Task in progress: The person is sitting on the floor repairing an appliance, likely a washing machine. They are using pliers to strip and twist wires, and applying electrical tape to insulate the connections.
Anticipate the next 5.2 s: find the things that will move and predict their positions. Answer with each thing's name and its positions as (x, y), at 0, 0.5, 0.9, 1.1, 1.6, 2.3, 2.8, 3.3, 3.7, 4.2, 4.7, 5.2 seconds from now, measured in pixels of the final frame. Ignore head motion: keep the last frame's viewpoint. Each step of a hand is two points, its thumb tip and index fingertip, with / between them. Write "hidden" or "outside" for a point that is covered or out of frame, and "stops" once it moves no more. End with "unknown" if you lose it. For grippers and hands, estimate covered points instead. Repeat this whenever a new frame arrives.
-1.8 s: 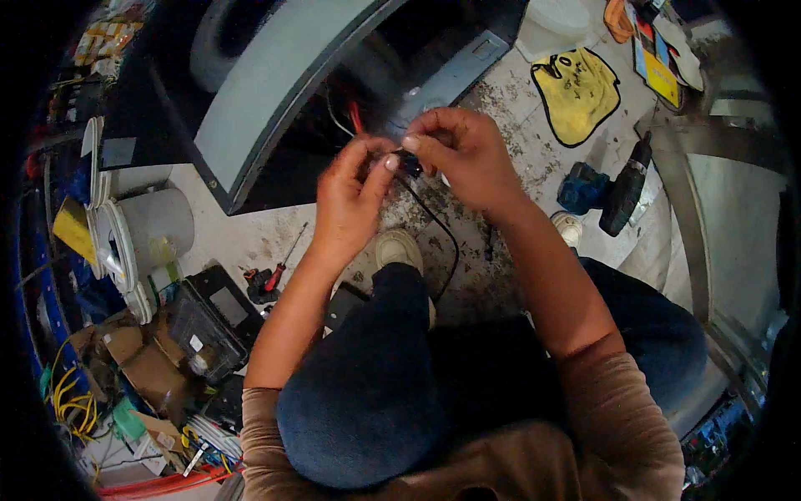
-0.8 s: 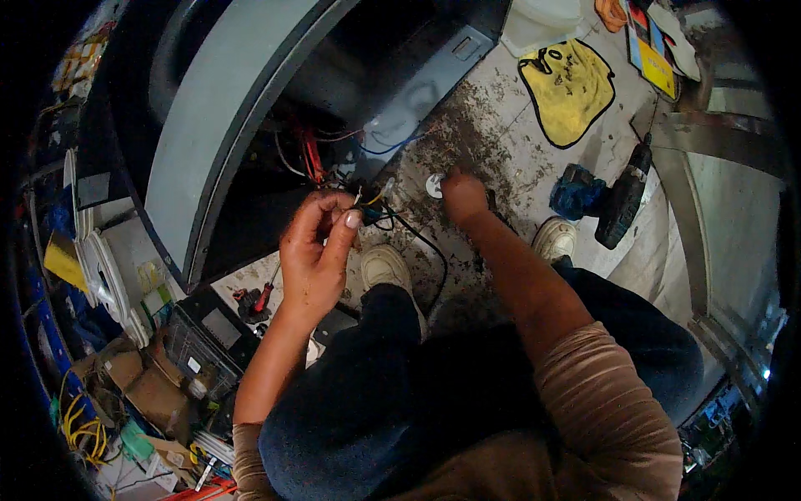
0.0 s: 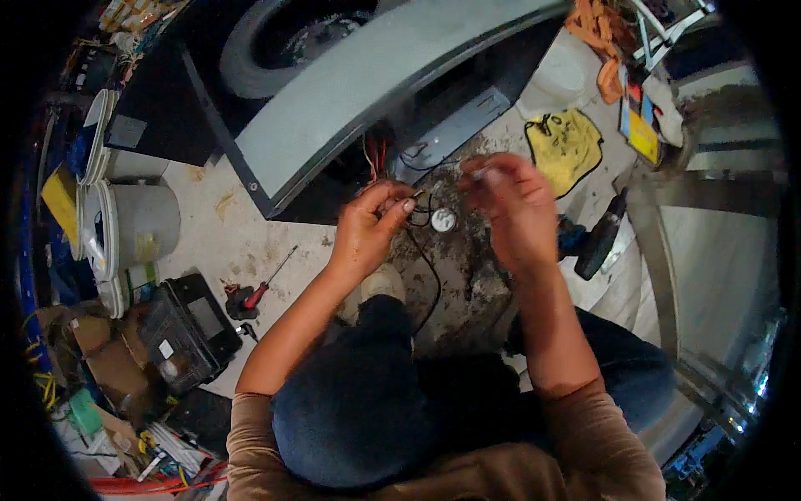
dark-handled wire stripping pliers: (484, 259) (484, 259) (484, 259) (484, 259) (484, 259) (484, 259) (486, 216) (438, 238) (449, 201) (442, 193) stops
bundle of colored wires: (411, 202) (425, 196) (433, 190) (408, 181) (357, 177) (337, 185) (348, 166) (376, 189) (419, 194) (425, 197) stops
small translucent crimp cap: (477, 174) (432, 190) (435, 185) (421, 181) (383, 185) hidden hidden hidden (425, 198) (429, 203) hidden hidden
left hand: (409, 205)/(408, 196) (419, 205)/(420, 193) (419, 200)/(418, 188) (403, 192)/(405, 185) (366, 190)/(369, 180) (359, 201)/(359, 189) (355, 183)/(355, 168) (365, 198)/(366, 182) (408, 204)/(414, 193) (415, 209)/(424, 197) stops
right hand: (489, 167)/(481, 159) (446, 174)/(434, 172) (445, 178)/(435, 171) (418, 184)/(418, 176) (407, 184)/(406, 179) (466, 262)/(486, 252) (462, 227)/(487, 220) (404, 259)/(397, 227) (436, 235)/(430, 214) (431, 225)/(426, 207) (426, 219)/(425, 201) (423, 220)/(419, 199)

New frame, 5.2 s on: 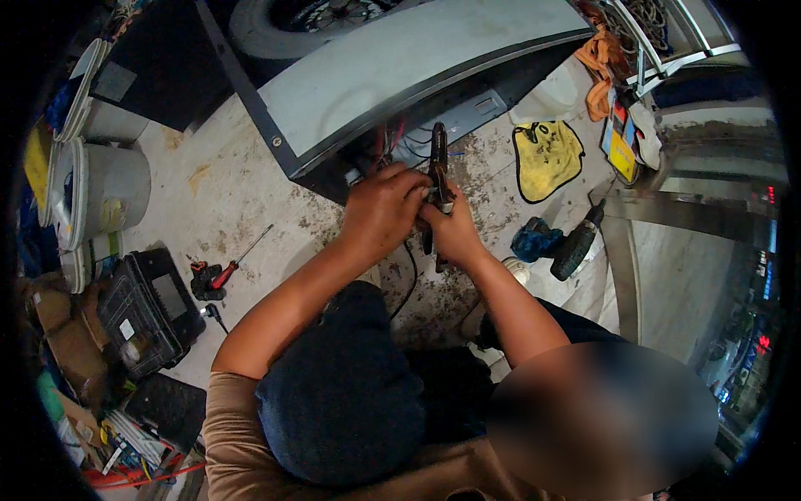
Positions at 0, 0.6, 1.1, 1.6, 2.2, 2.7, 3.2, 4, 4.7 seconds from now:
dark-handled wire stripping pliers: (439, 183) (495, 195) (464, 236) (464, 243) (501, 244) stops
bundle of colored wires: (424, 184) (387, 177) (376, 175) (376, 175) (376, 175) (377, 162) (411, 174) (408, 177) (407, 181)
left hand: (419, 192)/(424, 184) (410, 209)/(421, 190) (381, 270)/(387, 254) (382, 279)/(382, 261) (347, 230)/(352, 221) (367, 223)/(374, 214) (393, 191)/(403, 173) (409, 165)/(428, 148) (421, 138)/(417, 129)
right hand: (418, 207)/(415, 186) (463, 204)/(491, 189) (442, 247)/(473, 236) (447, 254)/(477, 237) (443, 191)/(455, 175) (384, 163)/(394, 147) (432, 175)/(411, 161) (430, 187)/(412, 162) (452, 262)/(481, 244)

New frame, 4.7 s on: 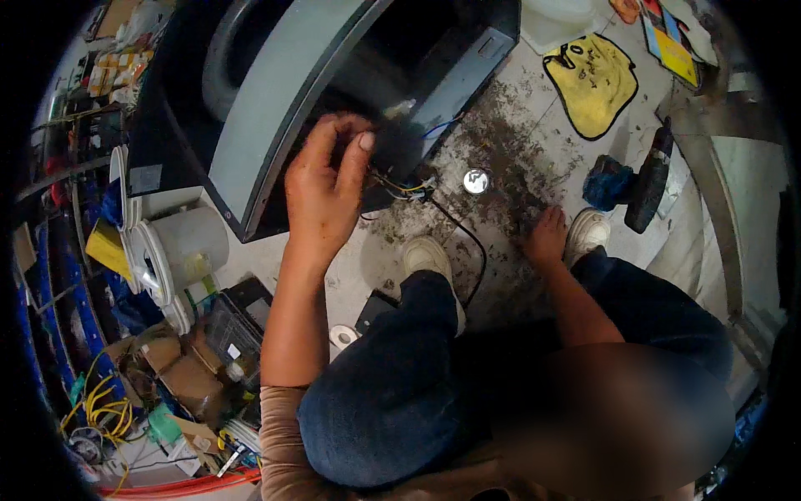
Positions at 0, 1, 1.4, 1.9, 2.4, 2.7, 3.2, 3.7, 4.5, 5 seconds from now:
dark-handled wire stripping pliers: (531, 220) (442, 189) (419, 183) (431, 190) (424, 193) (426, 197) (420, 194) (419, 197) (401, 194) (395, 197)
bundle of colored wires: (386, 180) (412, 162) (405, 176) (410, 180) (410, 178) (410, 180) (409, 181) (411, 181) (395, 174) (394, 177)
left hand: (368, 137)/(364, 127) (400, 154)/(395, 146) (399, 163)/(396, 153) (405, 163)/(402, 154) (403, 160)/(401, 154) (405, 166)/(402, 158) (399, 164)/(398, 156) (401, 163)/(401, 156) (383, 153)/(377, 146) (382, 155)/(376, 149)
right hand: (522, 228)/(549, 201) (429, 231)/(437, 199) (410, 218)/(425, 184) (412, 224)/(427, 204) (414, 226)/(410, 216) (416, 232)/(416, 224) (416, 230)/(418, 212) (416, 227)/(416, 226) (412, 238)/(407, 213) (412, 238)/(411, 217)

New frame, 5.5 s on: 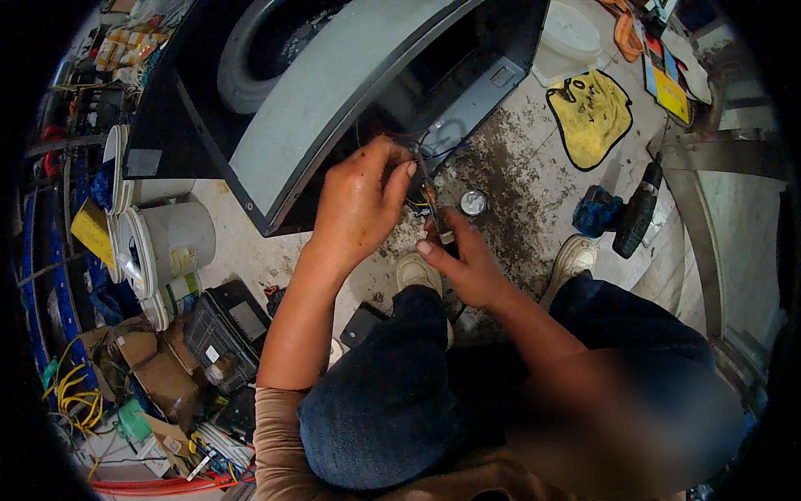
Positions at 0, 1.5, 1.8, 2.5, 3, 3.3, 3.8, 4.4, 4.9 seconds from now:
dark-handled wire stripping pliers: (434, 208) (514, 234) (505, 251) stops
bundle of colored wires: (414, 190) (397, 182) (396, 182) (384, 179) (401, 174) (409, 173) (416, 180) (415, 172) (406, 161)
left hand: (407, 168)/(400, 163) (356, 165)/(357, 155) (354, 164)/(351, 153) (360, 160)/(356, 148) (366, 161)/(362, 152) (396, 181)/(396, 171) (405, 189)/(402, 176) (403, 184)/(397, 173) (392, 168)/(393, 153)
right hand: (418, 246)/(428, 221) (506, 241)/(534, 225) (463, 193)/(466, 181) (394, 200)/(401, 188) (417, 185)/(414, 182) (418, 181)/(414, 179) (421, 173)/(419, 180) (423, 172)/(423, 162) (411, 161)/(409, 153)

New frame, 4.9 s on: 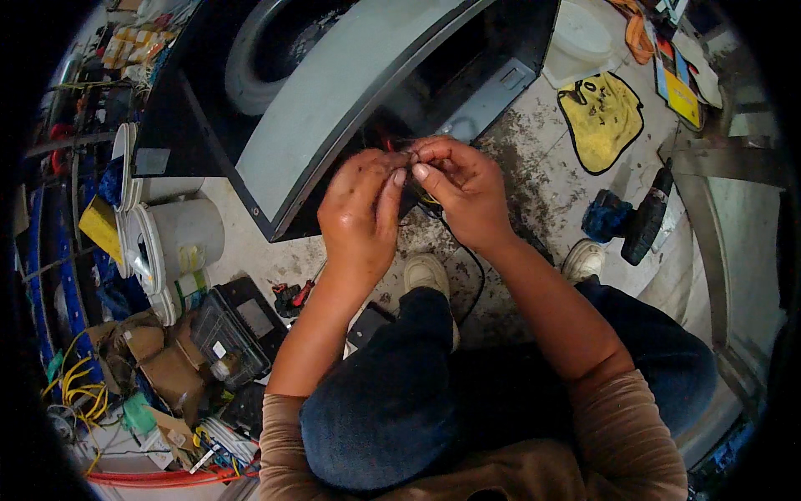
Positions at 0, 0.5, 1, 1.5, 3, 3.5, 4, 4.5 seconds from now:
left hand: (397, 175)/(397, 160) (394, 177)/(389, 166) (393, 175)/(389, 164) (394, 177)/(396, 165) (407, 185)/(396, 174) (409, 180)/(406, 178) (397, 181)/(398, 163) (402, 174)/(404, 183)

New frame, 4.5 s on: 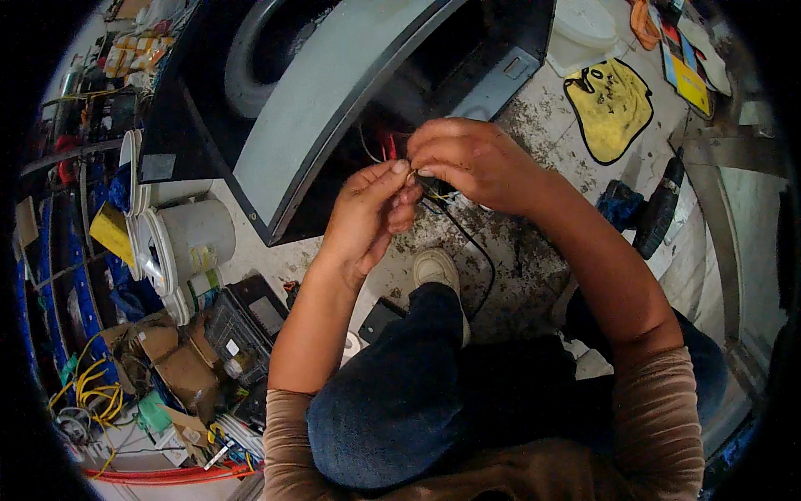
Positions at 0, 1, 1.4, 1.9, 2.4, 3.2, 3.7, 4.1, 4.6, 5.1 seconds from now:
left hand: (402, 171)/(405, 179) (408, 188)/(394, 175) (405, 182)/(404, 182) (407, 183)/(397, 175) (397, 178)/(395, 167) (397, 178)/(393, 175) (402, 178)/(400, 169) (413, 172)/(389, 144) (406, 162)/(402, 152) (400, 171)/(393, 163)
right hand: (426, 172)/(419, 162) (425, 171)/(418, 161) (422, 174)/(414, 164) (425, 172)/(415, 162) (425, 171)/(418, 161) (422, 173)/(418, 165) (419, 174)/(416, 162) (412, 161)/(413, 154) (409, 159)/(417, 145) (494, 202)/(498, 195)

